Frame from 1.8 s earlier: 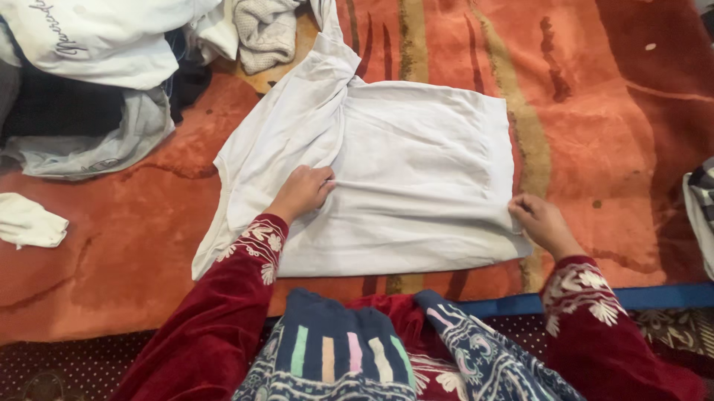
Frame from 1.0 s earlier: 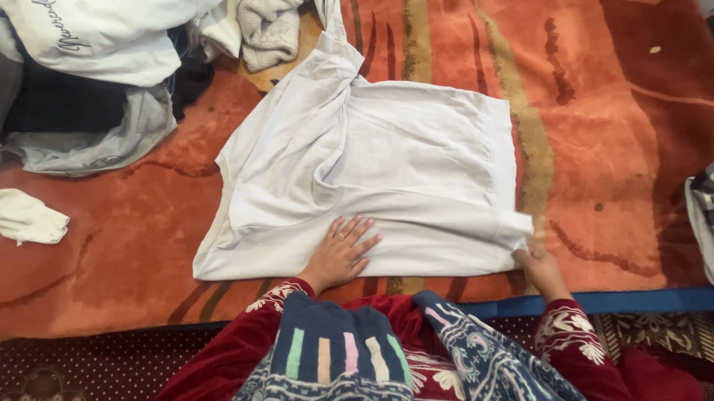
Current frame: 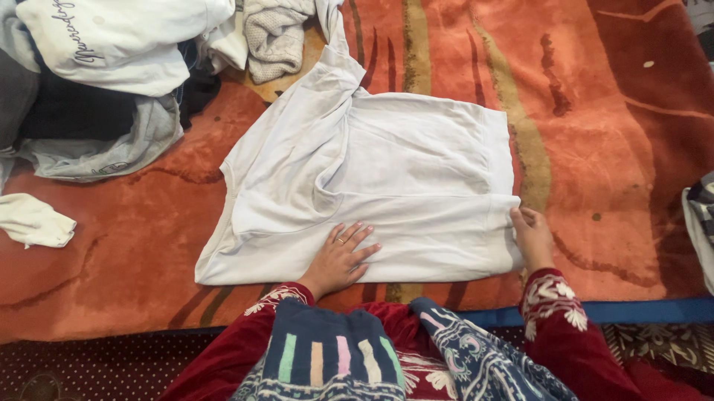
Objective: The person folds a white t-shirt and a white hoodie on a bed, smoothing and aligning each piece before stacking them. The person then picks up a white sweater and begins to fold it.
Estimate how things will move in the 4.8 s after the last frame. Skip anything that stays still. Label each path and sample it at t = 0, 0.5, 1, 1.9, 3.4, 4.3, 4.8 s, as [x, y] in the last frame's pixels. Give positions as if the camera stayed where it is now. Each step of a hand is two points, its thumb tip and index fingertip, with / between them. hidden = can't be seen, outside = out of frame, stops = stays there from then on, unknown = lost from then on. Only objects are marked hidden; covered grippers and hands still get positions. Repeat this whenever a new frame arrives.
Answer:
white long-sleeved sweatshirt: [368, 187] [368, 190] [363, 195] [352, 191] [316, 191] [311, 190] [320, 201]
left hand: [365, 266]/[378, 245] [348, 194]/[343, 188] [324, 241]/[326, 210] [242, 270]/[245, 242] [235, 267]/[239, 239] stops
right hand: [514, 210]/[520, 209] [516, 243]/[513, 246] [452, 238]/[462, 210] [456, 231]/[466, 207] [265, 124]/[258, 122] [281, 126]/[256, 119] [344, 136]/[344, 127]

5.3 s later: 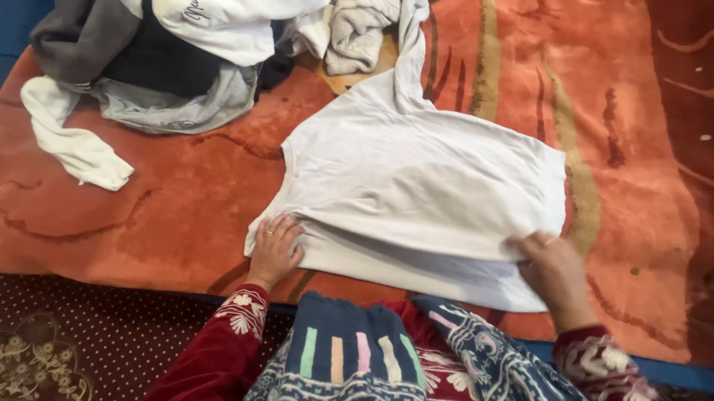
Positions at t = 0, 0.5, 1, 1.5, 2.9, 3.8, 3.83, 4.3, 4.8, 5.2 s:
white long-sleeved sweatshirt: [415, 200] [422, 202] [424, 197] [424, 198] [419, 196] [430, 200] [431, 200] [435, 196] [427, 207] [430, 213]
left hand: [300, 246]/[301, 229] [309, 211]/[314, 201] [293, 225]/[294, 215] [309, 221]/[303, 207] [363, 195]/[373, 188] [313, 206]/[308, 200] [327, 215]/[325, 204] [359, 242]/[367, 214] [351, 250]/[364, 221] [405, 181]/[419, 158]
right hand: [522, 255]/[511, 246] [520, 249]/[510, 259] [546, 259]/[563, 256] [551, 246]/[555, 243] [560, 171]/[539, 154] [545, 261]/[561, 249] [538, 263]/[551, 248] [537, 228]/[540, 222] [541, 157]/[543, 151] [540, 241]/[540, 232]

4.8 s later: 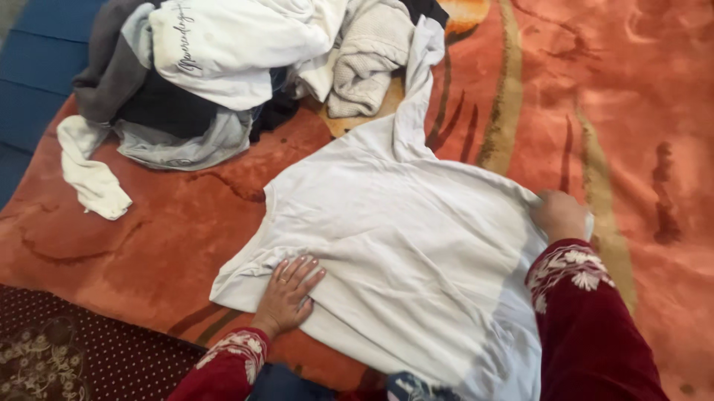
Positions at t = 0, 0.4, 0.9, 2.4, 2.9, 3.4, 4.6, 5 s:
white long-sleeved sweatshirt: [396, 256] [391, 267] [407, 278] [392, 274] [398, 271] [394, 277] [390, 278] [373, 276]
left hand: [308, 299]/[322, 270] [364, 230]/[379, 207] [382, 165]/[384, 157] [287, 193]/[284, 197] [312, 175]/[299, 180] [297, 185]/[280, 159] [271, 223]/[268, 201] [221, 331]/[201, 326]
right hand: [533, 205]/[537, 197] [518, 307]/[518, 295] [525, 307]/[520, 297] [523, 316]/[514, 292] [519, 322]/[514, 299] [532, 324]/[516, 301] [493, 287]/[509, 260] [390, 303]/[385, 267]

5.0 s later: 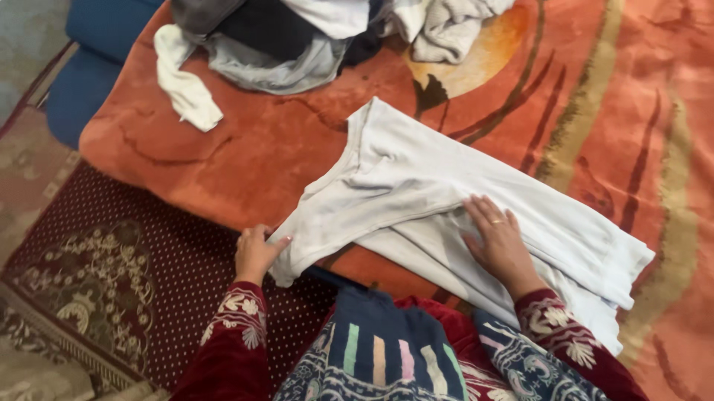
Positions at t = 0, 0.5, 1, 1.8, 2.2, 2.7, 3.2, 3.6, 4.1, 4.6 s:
white long-sleeved sweatshirt: [446, 212] [459, 205] [465, 218] [462, 217] [463, 214] [470, 219] [465, 218] [469, 214] [475, 221] [470, 215]
left hand: [288, 241]/[268, 234] [233, 212]/[250, 196] [435, 185]/[454, 173] [379, 141]/[385, 136] [374, 147]/[385, 146] [373, 151]/[380, 152] [382, 166]/[385, 165] [380, 168]/[386, 164] [400, 139]/[399, 140] [397, 152]/[395, 142]
right hand: [464, 236]/[466, 202] [434, 240]/[423, 213] [588, 270]/[548, 256] [598, 229]/[606, 225] [572, 198]/[581, 201] [605, 279]/[604, 265] [590, 267]/[582, 272] [578, 255]/[579, 243] [690, 279]/[670, 270] [594, 253]/[608, 257]

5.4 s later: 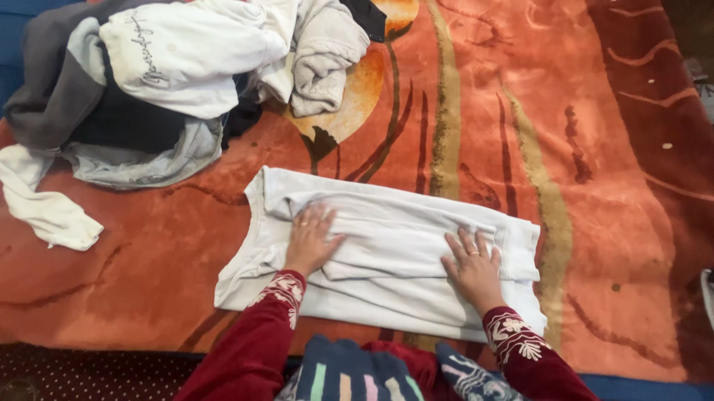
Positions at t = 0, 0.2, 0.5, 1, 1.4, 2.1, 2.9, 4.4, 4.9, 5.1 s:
white long-sleeved sweatshirt: [385, 256] [382, 251] [384, 250] [385, 249] [384, 253] [348, 241] [338, 246] [367, 253] [421, 144] [432, 205]
left hand: [346, 232]/[335, 204] [325, 222]/[309, 195] [364, 226]/[358, 200] [404, 263]/[408, 230] [404, 245]/[405, 220] [379, 224]/[389, 227] [388, 250]/[382, 217] [297, 242]/[301, 232] [307, 217]/[321, 213] [302, 215]/[330, 220]
right hand: [443, 255]/[448, 230] [442, 249]/[446, 226] [500, 244]/[495, 230] [538, 259]/[522, 267] [515, 252]/[502, 254] [413, 249]/[421, 220] [438, 243]/[435, 236] [409, 252]/[428, 235] [426, 202]/[424, 148] [422, 254]/[392, 225]

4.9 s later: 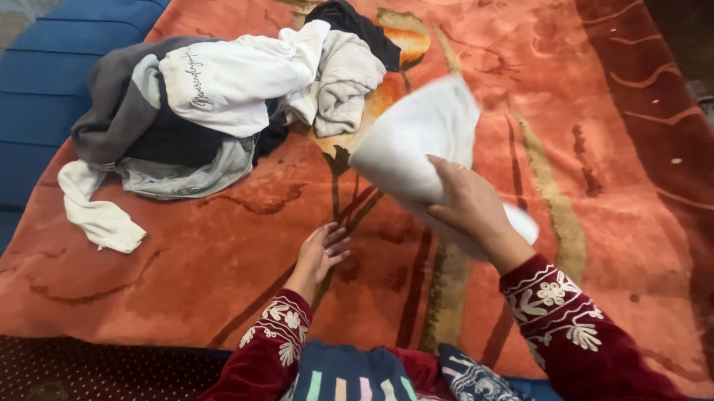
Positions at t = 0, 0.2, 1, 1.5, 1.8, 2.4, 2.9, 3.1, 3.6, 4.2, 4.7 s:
white long-sleeved sweatshirt: [430, 156] [441, 214] [440, 256] [444, 262] [435, 255] [436, 261] [435, 263] [444, 275] [443, 279] [625, 339] outside
left hand: [323, 230]/[336, 227] [318, 228]/[344, 234] [382, 213]/[377, 210] [441, 265]/[439, 232] [431, 259]/[430, 229] [370, 246]/[365, 246] [391, 252]/[392, 254] [396, 258]/[397, 255] [402, 254]/[403, 250] [572, 282]/[565, 285] outside
right hand: [435, 209]/[433, 160] [432, 260]/[404, 232] [513, 241]/[516, 248] [451, 255]/[461, 231] [445, 249]/[451, 228] [516, 264]/[513, 262] [492, 272]/[489, 270] [500, 291]/[496, 290] [512, 301]/[517, 297] outside outside

